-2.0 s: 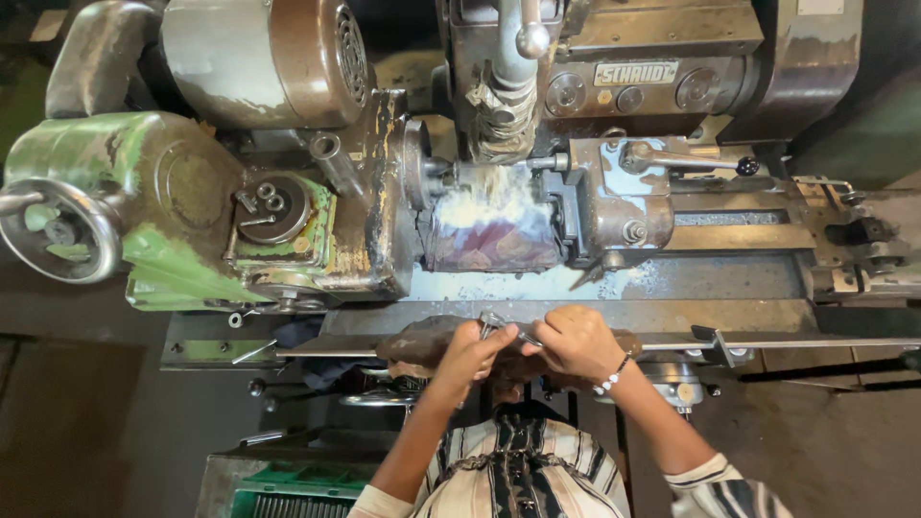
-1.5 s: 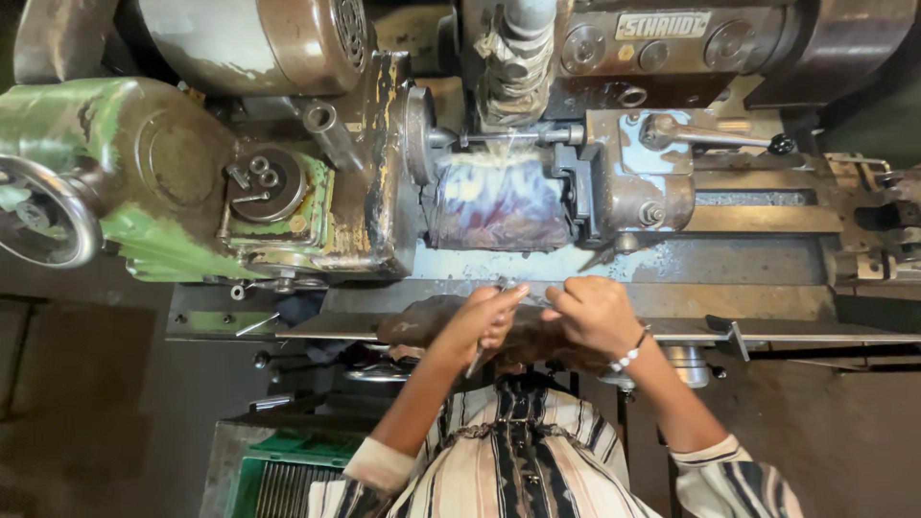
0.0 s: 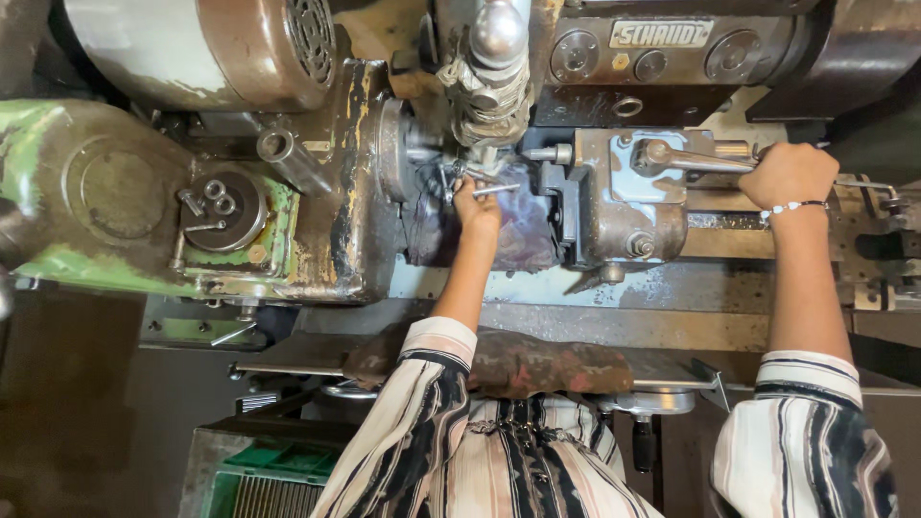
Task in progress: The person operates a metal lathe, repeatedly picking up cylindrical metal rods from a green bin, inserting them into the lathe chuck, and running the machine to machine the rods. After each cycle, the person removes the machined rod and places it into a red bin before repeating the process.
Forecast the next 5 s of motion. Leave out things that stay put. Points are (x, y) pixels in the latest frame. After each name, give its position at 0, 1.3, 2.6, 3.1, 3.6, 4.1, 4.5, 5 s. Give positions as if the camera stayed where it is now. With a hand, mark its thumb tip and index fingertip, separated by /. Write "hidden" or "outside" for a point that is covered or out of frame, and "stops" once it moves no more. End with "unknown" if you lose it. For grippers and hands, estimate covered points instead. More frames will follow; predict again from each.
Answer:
steel rod: (492, 189) (496, 178) (488, 169) (487, 166) (464, 172) (294, 415) (293, 489) outside
metal drive dog clamp: (450, 191) (452, 187) (443, 186) (443, 183) (446, 175) (297, 409) (297, 484) outside
metal lever with black knob: (714, 164) (714, 169) (707, 188) (710, 183) (743, 180) stops
left hand: (466, 168)/(463, 169) (468, 166)/(469, 162) (456, 155)/(462, 153) (454, 156)/(458, 152) (471, 175)/(473, 175) (323, 394)/(322, 399) (327, 461)/(318, 467) (331, 505)/outside
right hand: (753, 183)/(774, 179) (753, 186)/(773, 181) (743, 207)/(763, 210) (753, 198)/(763, 203) (904, 414)/(888, 406) (600, 379)/(601, 382) (447, 433)/(445, 431) (367, 467)/(362, 485)

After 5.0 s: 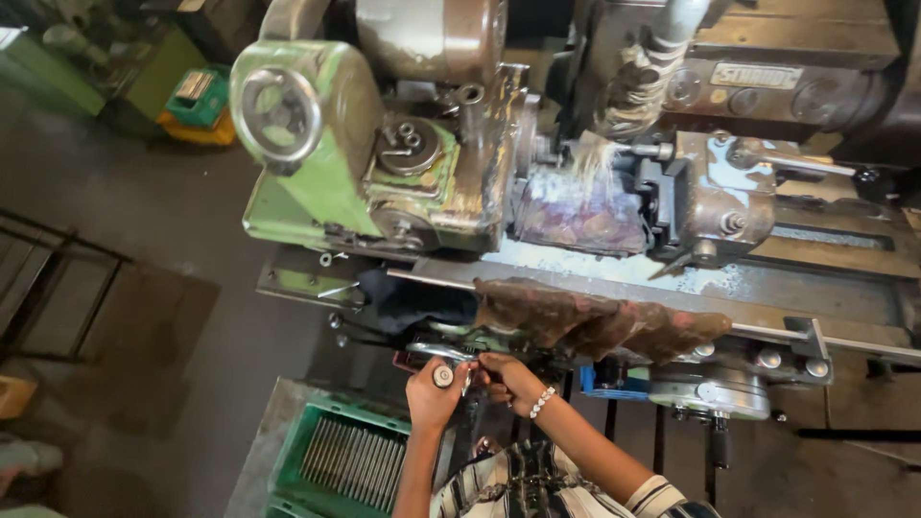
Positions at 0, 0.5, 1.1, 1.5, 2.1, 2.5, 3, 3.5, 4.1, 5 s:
steel rod: (443, 377) (434, 397) (396, 393) (409, 440) (361, 455) hidden hidden hidden hidden hidden
steel rod: hidden hidden hidden hidden hidden hidden outside (377, 486) (405, 400) (473, 403)
metal drive dog clamp: (443, 377) (434, 397) (399, 390) (459, 387) (494, 411) (516, 427) (544, 446) (437, 408) (410, 377) (476, 359)
small metal wrench: (472, 368) (464, 385) (438, 377) (481, 388) (513, 410) (533, 424) (557, 441) (458, 402) (430, 383) (502, 361)
left hand: (465, 364)/(449, 377) (455, 382)/(433, 396) (407, 371)/(411, 391) (416, 435)/(407, 436) (380, 450)/(361, 442) (367, 511)/(358, 503) outside/(380, 503) (394, 427)/(411, 421) (394, 373)/(410, 396) (498, 461)/(496, 421)
right hand: (483, 357)/(478, 370) (469, 376)/(466, 389) (431, 380)/(439, 384) (478, 390)/(481, 384) (569, 446)/(570, 442) (562, 439)/(563, 436) (557, 440)/(559, 437) (453, 401)/(456, 401) (430, 387)/(429, 379) (506, 413)/(521, 439)

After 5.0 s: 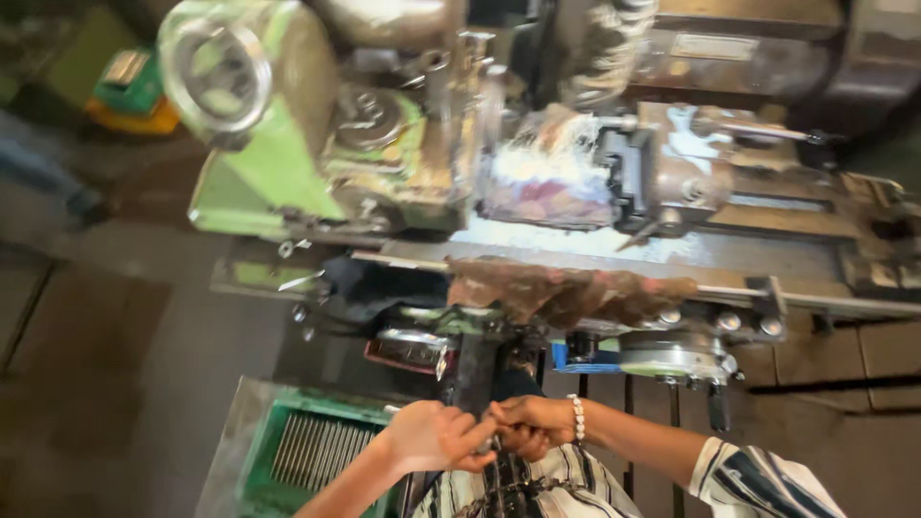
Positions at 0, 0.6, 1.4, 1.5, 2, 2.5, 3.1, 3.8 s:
steel rod: (460, 398) (518, 393) (590, 330) (594, 325) (613, 288) (638, 256) (663, 203) (652, 199)
metal drive dog clamp: (460, 353) (511, 335) (601, 283) (606, 279) (607, 245) (616, 212) (660, 164) (647, 162)
small metal wrench: (487, 352) (539, 332) (624, 289) (630, 286) (635, 254) (663, 219) (690, 185) (686, 165)
left hand: (489, 454)/(485, 414) (516, 339)/(513, 341) (594, 300)/(588, 302) (602, 300)/(593, 302) (610, 272)/(603, 287) (606, 241)/(599, 252) (644, 188)/(633, 213) (629, 183)/(627, 194)
right hand: (493, 405)/(509, 429) (541, 344)/(550, 333) (638, 304)/(638, 288) (642, 300)/(643, 284) (638, 269)/(656, 259) (676, 232)/(697, 222) (684, 183)/(709, 190) (706, 180)/(714, 174)

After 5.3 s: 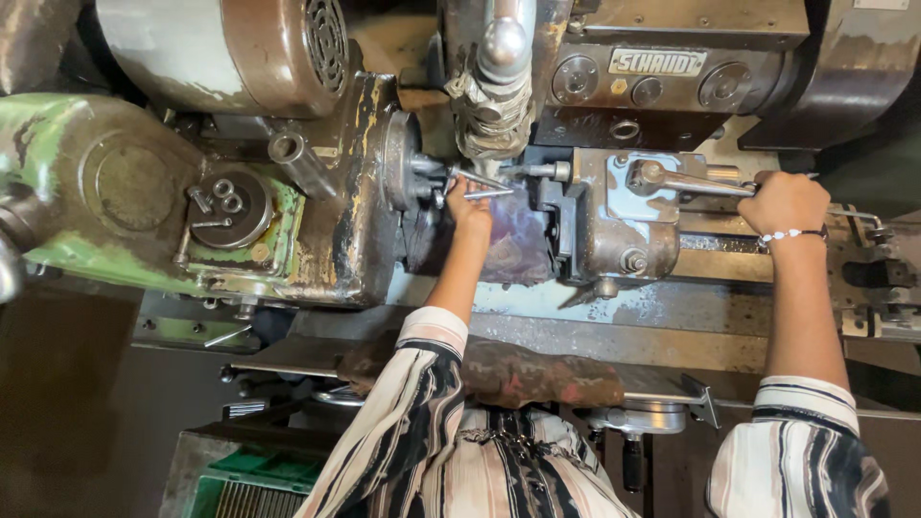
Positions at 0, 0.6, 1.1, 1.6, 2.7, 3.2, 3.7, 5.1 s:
steel rod: (489, 193) (487, 177) (483, 195) (445, 249) outside outside outside outside
metal drive dog clamp: (439, 196) (439, 193) (433, 201) (417, 205) outside outside outside hidden
left hand: (460, 170)/(455, 169) (454, 163)/(456, 160) (443, 167)/(453, 163) (442, 206)/(441, 206) (304, 478)/(295, 504) (297, 504)/outside (285, 511)/outside outside
right hand: (755, 200)/(758, 188) (740, 214)/(747, 208) (784, 231)/(813, 235) (634, 387)/(630, 376) (333, 467)/(329, 483) (336, 466)/(335, 482) (323, 479)/(338, 499) (463, 486)/(467, 482)

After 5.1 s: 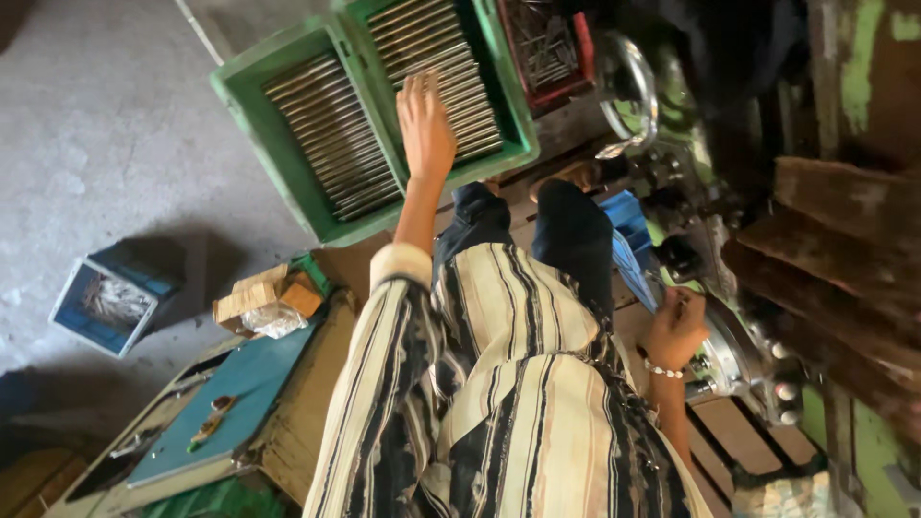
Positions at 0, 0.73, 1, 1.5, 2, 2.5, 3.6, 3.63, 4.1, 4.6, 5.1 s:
steel rod: hidden (374, 161) (371, 160) (485, 196) (757, 281) (819, 332) (877, 366) (878, 369) outside outside outside
metal drive dog clamp: hidden hidden hidden (727, 199) (828, 285) (815, 320) outside outside outside outside outside
small metal wrench: hidden (656, 266) (651, 252) (753, 236) (819, 326) (810, 335) outside outside outside outside outside
left hand: (433, 115)/(425, 78) (399, 174)/(400, 148) (385, 150)/(386, 142) (625, 148)/(634, 150) (830, 265)/(816, 269) (826, 353)/(861, 315) outside outside outside outside outside
right hand: (672, 290)/(676, 291) (654, 262)/(661, 263) (655, 250)/(662, 250) (754, 239)/(753, 237) (810, 319)/(834, 329) (830, 361)/(790, 338) outside outside outside outside outside

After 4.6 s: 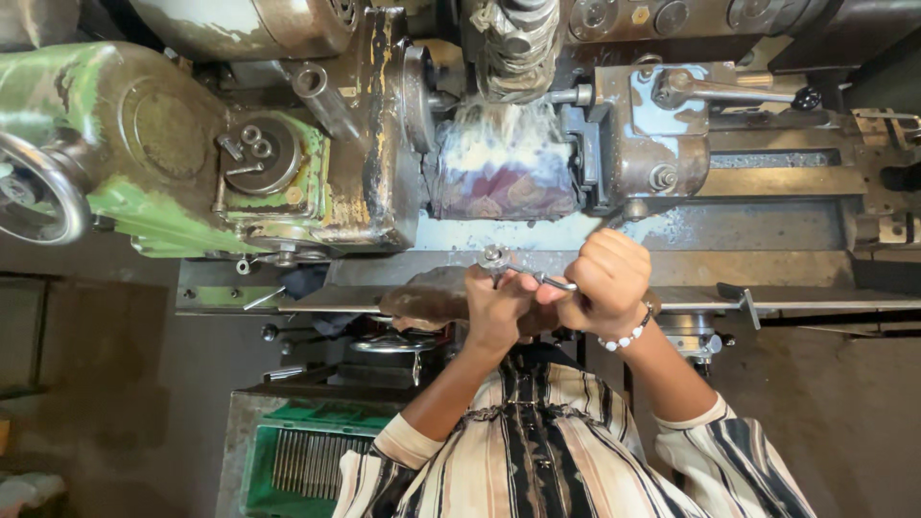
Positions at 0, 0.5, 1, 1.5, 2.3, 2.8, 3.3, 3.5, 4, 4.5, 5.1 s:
steel rod: hidden hidden (516, 82) (504, 100) (522, 140) (520, 135) (511, 127) (515, 132) (511, 124) (512, 121) (506, 138)
steel rod: (495, 276) (525, 269) (534, 208) (524, 120) (520, 122) (515, 118) (509, 110) (513, 116) (510, 105) stops
metal drive dog clamp: (495, 258) (532, 203) (526, 155) (508, 135) (487, 112) (482, 110) (475, 106) (479, 112) (472, 106) stops
metal drive dog clamp: hidden hidden (470, 95) (470, 95) (475, 134) (472, 131) (464, 127) (469, 133) (462, 127) (464, 127) (461, 141)
small metal wrench: (551, 281) (578, 214) hidden hidden hidden hidden hidden hidden hidden hidden hidden
left hand: (531, 274)/(523, 278) (547, 202)/(534, 234) (540, 152)/(535, 167) (505, 99)/(502, 98) (493, 111)/(489, 113) (491, 108)/(486, 109) (480, 104)/(480, 104) (484, 109)/(486, 108) (478, 105)/(483, 106) (478, 102)/(480, 102) (468, 118)/(474, 113)
right hand: (536, 281)/(583, 281) (568, 210)/(594, 227) (674, 146)/(674, 156) (765, 106)/(787, 101) (773, 108)/(796, 106) (774, 109)/(794, 109) (773, 109)/(795, 108) (772, 108)/(794, 106) (771, 107)/(799, 103) (768, 125)/(786, 121) (842, 161)/(862, 171)

